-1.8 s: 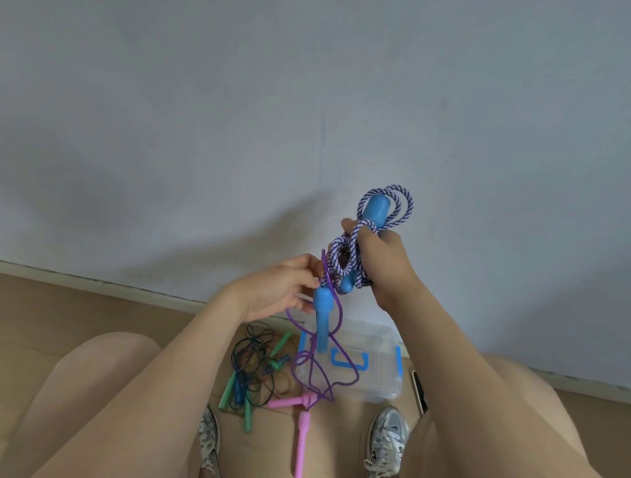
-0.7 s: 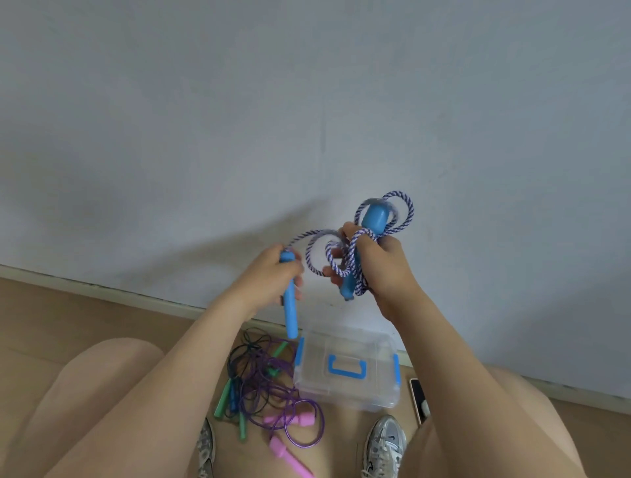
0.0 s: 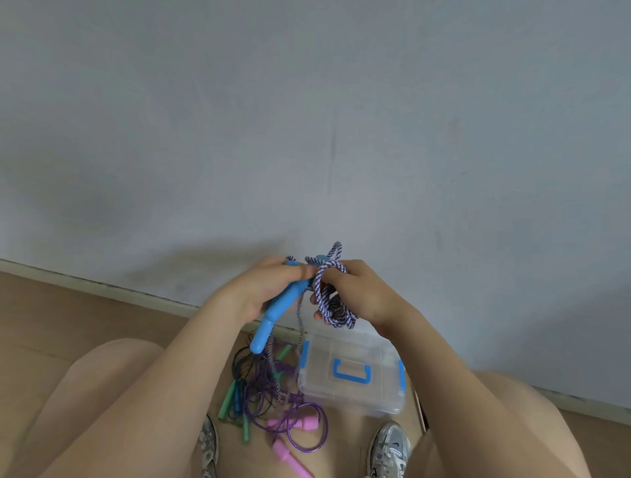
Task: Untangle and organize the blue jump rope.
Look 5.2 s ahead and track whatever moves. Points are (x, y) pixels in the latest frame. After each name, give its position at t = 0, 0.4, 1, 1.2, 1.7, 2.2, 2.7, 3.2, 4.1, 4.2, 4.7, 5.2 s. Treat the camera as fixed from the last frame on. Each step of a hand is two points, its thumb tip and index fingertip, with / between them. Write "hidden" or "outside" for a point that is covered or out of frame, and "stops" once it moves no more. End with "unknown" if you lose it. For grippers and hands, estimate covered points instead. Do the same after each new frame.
blue-handled striped jump rope: (311, 286) (290, 287) (285, 305) (282, 300) (294, 302) (321, 259) (307, 276) (328, 281) (320, 292) (321, 281) (297, 255) (312, 292)
left hand: (317, 271)/(313, 278) (298, 294)/(300, 284) (326, 286)/(318, 286) (310, 298)/(312, 288) (318, 308)/(320, 291) (326, 283)/(315, 292) (294, 290)/(290, 289) (321, 304)/(325, 301) (293, 294)/(299, 296) (306, 290)/(307, 288) (280, 271)/(282, 256) (273, 291)/(285, 299)
right hand: (321, 275)/(322, 295) (380, 255)/(379, 255) (336, 280)/(312, 236) (324, 271)/(311, 298) (315, 259)/(312, 272) (373, 232)/(353, 244) (308, 289)/(326, 308) (342, 244)/(346, 271) (341, 249)/(340, 254) (341, 255)/(340, 266) (305, 287)/(328, 305) (325, 266)/(324, 278)

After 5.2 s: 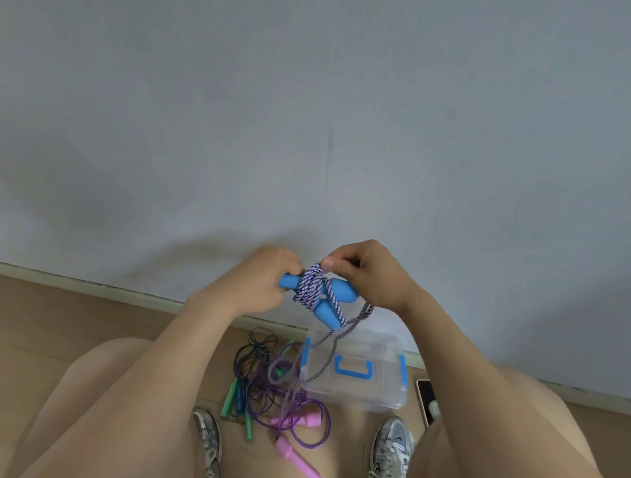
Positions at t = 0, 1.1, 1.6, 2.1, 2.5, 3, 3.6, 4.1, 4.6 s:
blue-handled striped jump rope: (312, 288) (308, 306) (306, 256) (296, 291) (319, 302) (309, 252) (303, 272) (321, 288) (298, 255)
left hand: (272, 288)/(284, 296) (277, 286)/(293, 289) (280, 263)/(287, 252) (262, 277)/(276, 279) (319, 330)/(289, 308) (298, 223)/(303, 274) (280, 250)/(279, 272) (334, 252)/(294, 279) (287, 226)/(276, 257)
right hand: (324, 262)/(323, 274) (327, 251)/(343, 267) (321, 284)/(318, 303) (290, 284)/(310, 270) (316, 273)/(317, 278) (334, 259)/(328, 257) (297, 293)/(322, 304) (335, 259)/(331, 265) (298, 297)/(311, 315)

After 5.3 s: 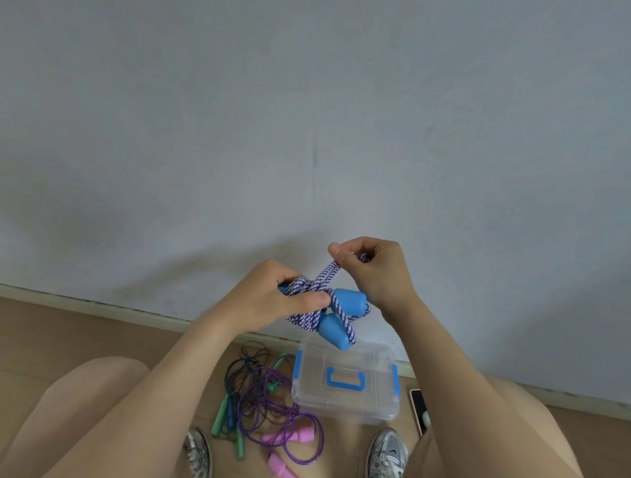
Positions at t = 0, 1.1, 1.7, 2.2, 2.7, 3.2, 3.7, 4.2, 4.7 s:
blue-handled striped jump rope: (310, 306) (276, 246) (276, 246) (288, 262) (298, 273) (303, 276) (300, 283) (309, 280) (303, 261)
left hand: (327, 297)/(289, 307) (273, 224)/(285, 247) (281, 230)/(276, 230) (305, 265)/(294, 260) (309, 266)/(302, 230) (297, 252)/(312, 241) (304, 249)/(303, 253) (306, 250)/(322, 257) (304, 260)/(311, 233)
right hand: (334, 245)/(338, 259) (329, 250)/(326, 258) (333, 268)/(309, 280) (304, 262)/(309, 267) (308, 261)/(307, 256) (313, 256)/(319, 258) (313, 259)/(316, 275) (324, 267)/(326, 257) (317, 260)/(308, 255)

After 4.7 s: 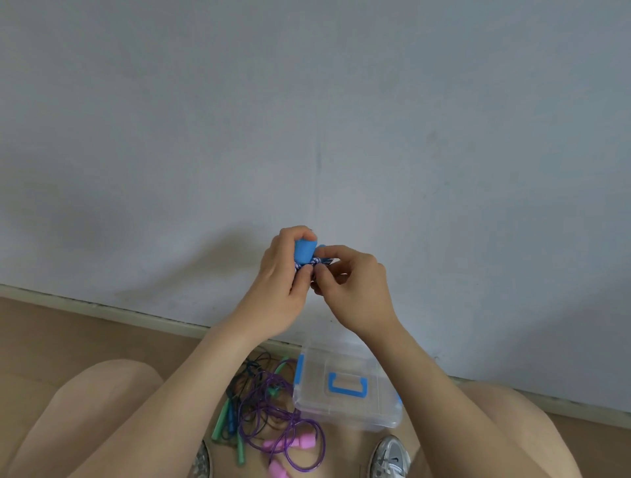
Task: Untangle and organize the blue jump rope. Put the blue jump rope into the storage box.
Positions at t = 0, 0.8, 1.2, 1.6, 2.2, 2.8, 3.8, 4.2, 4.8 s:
blue-handled striped jump rope: (307, 266) (283, 315) (282, 318) (290, 336) (314, 344) (307, 365) (276, 414) (272, 421) (273, 414)
left hand: (307, 265)/(315, 238) (306, 292)/(309, 290) (302, 298)/(320, 289) (324, 313)/(323, 303) (353, 322)/(339, 315) (338, 343)/(343, 335) (299, 373)/(295, 387) (284, 382)/(277, 381) (290, 375)/(293, 379)
right hand: (321, 266)/(311, 260) (319, 265)/(312, 262) (321, 258)/(315, 258) (318, 284)/(310, 284) (345, 301)/(343, 302) (384, 317)/(372, 312) (405, 394)/(399, 400) (372, 391)/(366, 384) (345, 381)/(351, 376)

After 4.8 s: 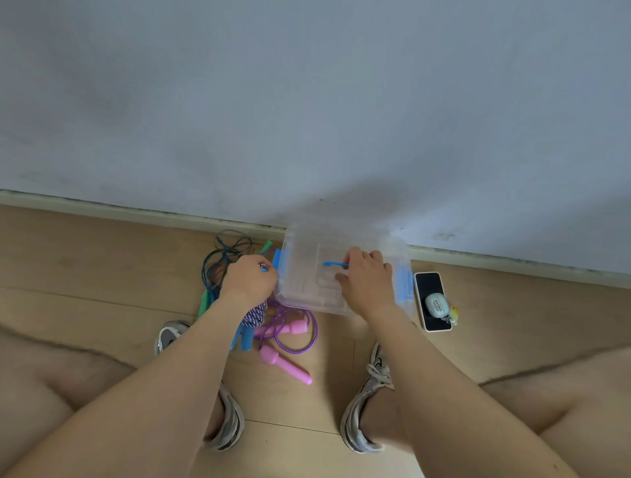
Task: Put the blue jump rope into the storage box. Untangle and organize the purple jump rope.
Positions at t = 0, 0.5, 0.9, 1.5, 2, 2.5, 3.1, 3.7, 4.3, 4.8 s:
blue-handled striped jump rope: (254, 313) (229, 255) (235, 334) (236, 360) (243, 366) (242, 361) (312, 286) (303, 267) (308, 272) (308, 272)
purple jump rope with pink handles: (282, 327) (282, 327) (282, 327) (282, 327) (282, 327) (282, 327) (282, 327) (282, 327) (245, 306) (216, 294)
clear box lid with blue handle: (343, 271) (303, 373) (305, 405) (294, 463) (321, 405) (296, 421) (253, 434) stops
left hand: (271, 270)/(276, 273) (236, 257)/(234, 252) (257, 326)/(255, 311) (266, 337)/(264, 328) (272, 340)/(270, 336) (272, 335)/(268, 329) (271, 266)/(276, 281) (234, 330)/(238, 336) (213, 326)/(219, 333) (242, 305)/(218, 287)
right hand: (339, 272)/(347, 264) (296, 346)/(299, 353) (317, 393)/(309, 387) (305, 440)/(296, 447) (323, 411)/(316, 403) (311, 414)/(300, 401) (295, 296)/(309, 293) (306, 287)/(302, 272) (253, 290)/(247, 284) (199, 242)/(197, 255)

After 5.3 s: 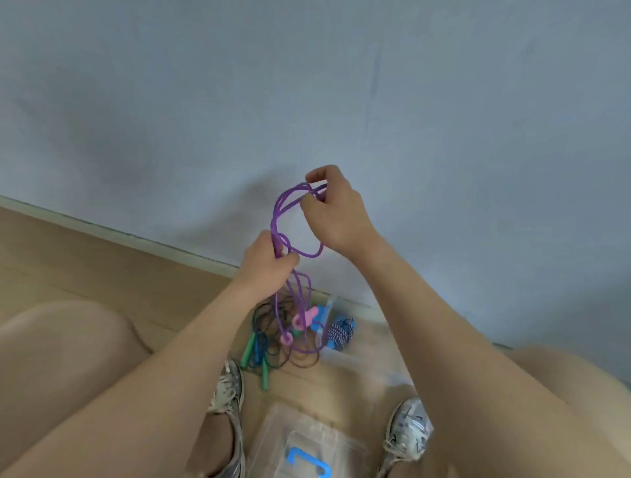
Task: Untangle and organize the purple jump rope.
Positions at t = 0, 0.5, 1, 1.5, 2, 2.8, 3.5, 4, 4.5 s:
purple jump rope with pink handles: (293, 251) (317, 212) (325, 209) (330, 204) (314, 226) (300, 238) (326, 257) (333, 262) (299, 279)
left hand: (293, 257)/(283, 257) (319, 192)/(317, 181) (317, 181)/(314, 184) (330, 216)/(328, 213) (295, 189)/(298, 197) (305, 194)/(313, 186) (260, 243)/(261, 238) (313, 242)/(313, 254) (265, 157)/(264, 172)
right hand: (312, 199)/(309, 183) (358, 197)/(382, 182) (345, 211)/(332, 213) (350, 191)/(343, 194) (340, 223)/(339, 230) (349, 221)/(331, 217) (384, 163)/(367, 186) (411, 153)/(395, 165) (333, 233)/(314, 233)

